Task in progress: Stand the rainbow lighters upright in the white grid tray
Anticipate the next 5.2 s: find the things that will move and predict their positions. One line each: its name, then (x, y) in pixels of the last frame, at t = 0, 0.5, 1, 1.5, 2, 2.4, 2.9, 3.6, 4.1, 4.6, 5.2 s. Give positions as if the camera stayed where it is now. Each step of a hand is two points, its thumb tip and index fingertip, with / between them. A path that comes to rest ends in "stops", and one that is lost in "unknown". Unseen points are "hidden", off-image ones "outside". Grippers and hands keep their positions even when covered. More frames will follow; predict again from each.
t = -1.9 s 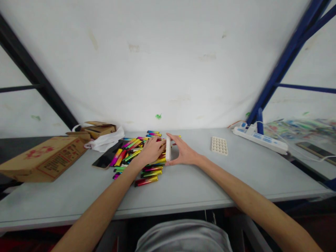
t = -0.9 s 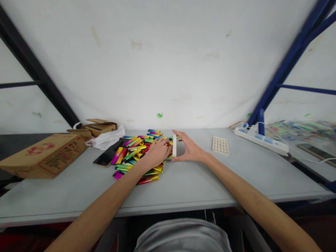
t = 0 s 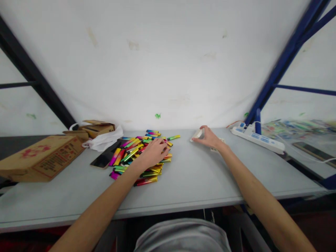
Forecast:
white grid tray: (221, 142) (214, 143) (202, 157) (190, 150) (187, 148) (189, 146) (190, 147) (186, 150) stops
magenta and gold lighter: hidden hidden hidden hidden (173, 147) (162, 143) (164, 140) (165, 142) (165, 143) (166, 144) (171, 141)
left hand: (169, 149)/(168, 151) (168, 146)/(168, 149) (170, 150)/(169, 151) (172, 159)/(175, 156) (173, 148)/(177, 148) (172, 139)/(173, 142) (170, 134)/(169, 144) (170, 141)/(168, 143) (172, 141)/(168, 144) (172, 143)/(169, 145) (177, 140)/(173, 140)
right hand: (193, 139)/(200, 129) (209, 148)/(215, 143) (214, 171)/(204, 161) (199, 159)/(191, 141) (194, 157)/(189, 136) (195, 153)/(191, 132) (197, 153)/(192, 133) (191, 160)/(185, 139) (192, 160)/(187, 138) stops

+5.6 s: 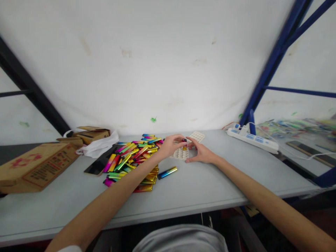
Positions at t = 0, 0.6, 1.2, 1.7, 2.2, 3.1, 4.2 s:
green and gold lighter: (170, 141) (170, 141) (170, 141) (170, 141) (171, 140) (166, 146) (164, 146)
left hand: (187, 143)/(186, 141) (190, 142)/(189, 139) (189, 144)/(187, 142) (167, 140)/(168, 139) (168, 140)/(169, 140) (169, 136)/(171, 147) (167, 140)/(166, 149)
right hand: (187, 162)/(186, 138) (187, 161)/(187, 137) (187, 161)/(187, 137) (186, 162)/(185, 148) stops

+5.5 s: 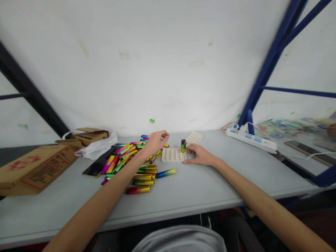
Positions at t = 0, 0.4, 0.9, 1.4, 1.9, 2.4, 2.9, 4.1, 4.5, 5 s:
blue and gold lighter: (145, 137) (146, 136) (147, 129) (161, 143) (159, 149) (170, 145) (183, 147) (182, 150) stops
red and gold lighter: hidden hidden hidden hidden hidden hidden hidden (144, 152) (144, 150) (156, 145)
left hand: (168, 136)/(169, 137) (145, 138)/(148, 138) (147, 132)/(148, 131) (165, 133)/(167, 141) (162, 143)/(160, 154) (175, 141)/(174, 145) (185, 150)/(186, 149) (144, 156)/(139, 155) (150, 147)/(146, 149) (168, 144)/(166, 145)

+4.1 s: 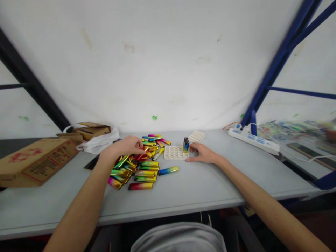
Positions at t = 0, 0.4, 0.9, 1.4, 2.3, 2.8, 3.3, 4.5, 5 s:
red and gold lighter: (145, 148) (145, 147) (158, 142) (163, 137) (165, 143) (178, 148) (183, 151) stops
green and gold lighter: hidden hidden hidden hidden hidden hidden hidden (143, 143) (147, 136)
left hand: (145, 153)/(141, 152) (152, 144)/(148, 146) (171, 141)/(168, 142) (168, 136)/(167, 143) (166, 137)/(168, 146) (181, 149)/(181, 147) (185, 151)/(187, 150) (145, 145)/(148, 141) (151, 138)/(150, 134)

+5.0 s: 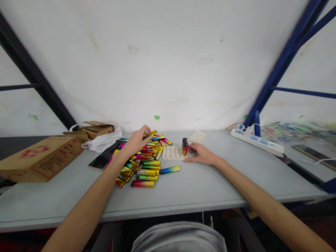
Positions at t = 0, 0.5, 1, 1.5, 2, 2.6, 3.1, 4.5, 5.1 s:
green and gold lighter: (150, 135) (165, 140) (163, 141) (161, 143) (179, 153) (187, 154) stops
blue and gold lighter: (170, 170) (170, 170) (170, 170) (170, 170) (170, 170) (170, 170) (172, 169) (162, 141) (176, 148)
left hand: (154, 137)/(153, 134) (171, 140)/(169, 140) (166, 133)/(165, 146) (164, 137)/(161, 147) (183, 150)/(180, 151) (187, 155)/(187, 148) (168, 176)/(166, 169) (164, 135)/(164, 144) (179, 147)/(180, 146)

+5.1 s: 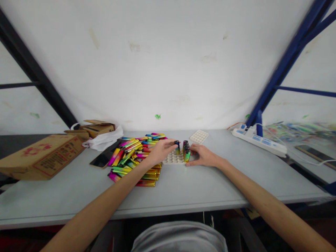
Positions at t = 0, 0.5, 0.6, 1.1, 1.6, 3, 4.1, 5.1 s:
red and gold lighter: hidden hidden hidden (149, 150) (149, 149) (162, 141) (180, 149) (180, 150)
left hand: (180, 146)/(181, 146) (180, 149)/(183, 147) (179, 150)/(182, 147) (153, 147)/(150, 148) (154, 145)/(152, 145) (170, 141)/(166, 147) (180, 147)/(182, 147) (156, 138)/(160, 137)

